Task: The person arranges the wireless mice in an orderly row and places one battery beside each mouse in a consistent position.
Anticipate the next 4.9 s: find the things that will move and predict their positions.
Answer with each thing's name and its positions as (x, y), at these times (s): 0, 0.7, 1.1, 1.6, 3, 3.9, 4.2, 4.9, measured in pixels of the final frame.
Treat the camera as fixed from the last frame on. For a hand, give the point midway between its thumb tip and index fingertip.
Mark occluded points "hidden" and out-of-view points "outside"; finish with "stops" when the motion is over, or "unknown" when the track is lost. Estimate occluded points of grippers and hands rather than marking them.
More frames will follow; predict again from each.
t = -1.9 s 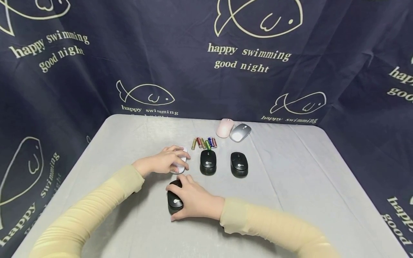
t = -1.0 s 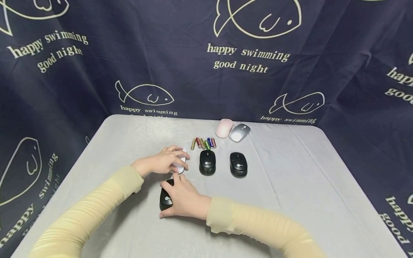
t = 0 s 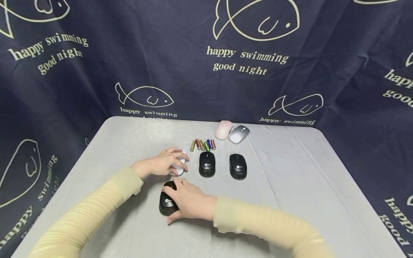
right hand: (168, 207) (189, 192) (200, 174) (216, 151) (242, 135) (241, 138) stops

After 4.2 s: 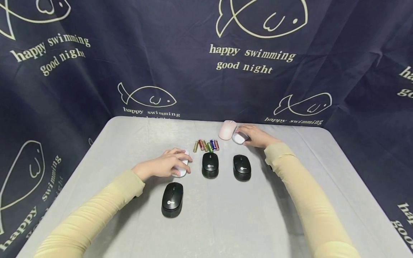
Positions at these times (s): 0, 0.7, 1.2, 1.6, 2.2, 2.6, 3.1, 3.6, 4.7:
silver wireless mouse: (242, 135) (242, 136) (242, 137) (243, 137) (243, 137) (240, 138) (236, 141) (228, 149) (217, 181)
right hand: (245, 138) (244, 138) (245, 139) (247, 140) (247, 139) (245, 140) (240, 142) (233, 150) (221, 182)

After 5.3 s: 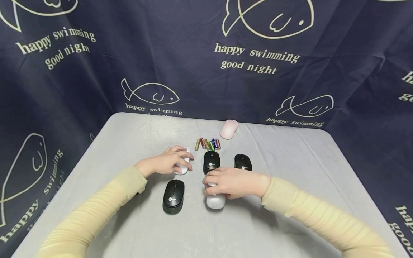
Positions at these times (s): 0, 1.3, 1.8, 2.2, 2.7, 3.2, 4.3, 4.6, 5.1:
right hand: (219, 194) (215, 200) (214, 201) (215, 199) (214, 182) (219, 159) (228, 126) (228, 123) (230, 120)

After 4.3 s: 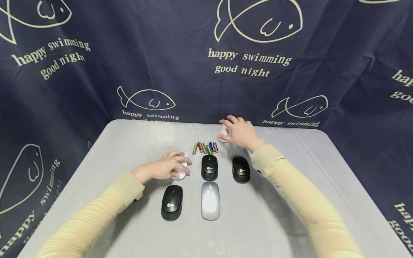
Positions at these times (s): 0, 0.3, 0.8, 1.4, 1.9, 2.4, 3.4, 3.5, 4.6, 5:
pink wireless mouse: (225, 133) (225, 133) (225, 133) (224, 133) (224, 134) (224, 134) (226, 134) (227, 134) (237, 130) (240, 130)
right hand: (224, 129) (224, 126) (226, 123) (226, 124) (224, 125) (223, 126) (225, 128) (226, 127) (235, 124) (237, 123)

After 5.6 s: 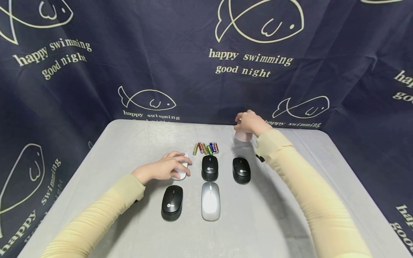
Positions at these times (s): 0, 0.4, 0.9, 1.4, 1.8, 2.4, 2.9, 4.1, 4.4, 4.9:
pink wireless mouse: (243, 133) (245, 135) (249, 139) (251, 149) (251, 160) (251, 178) (251, 190) (247, 203) stops
right hand: (240, 124) (241, 127) (244, 130) (246, 140) (245, 151) (246, 169) (244, 182) (240, 198) stops

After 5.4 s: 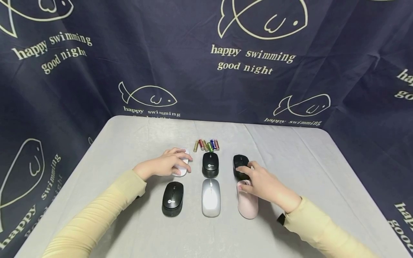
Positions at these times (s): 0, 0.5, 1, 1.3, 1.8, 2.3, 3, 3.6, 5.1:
right hand: (242, 179) (238, 165) stops

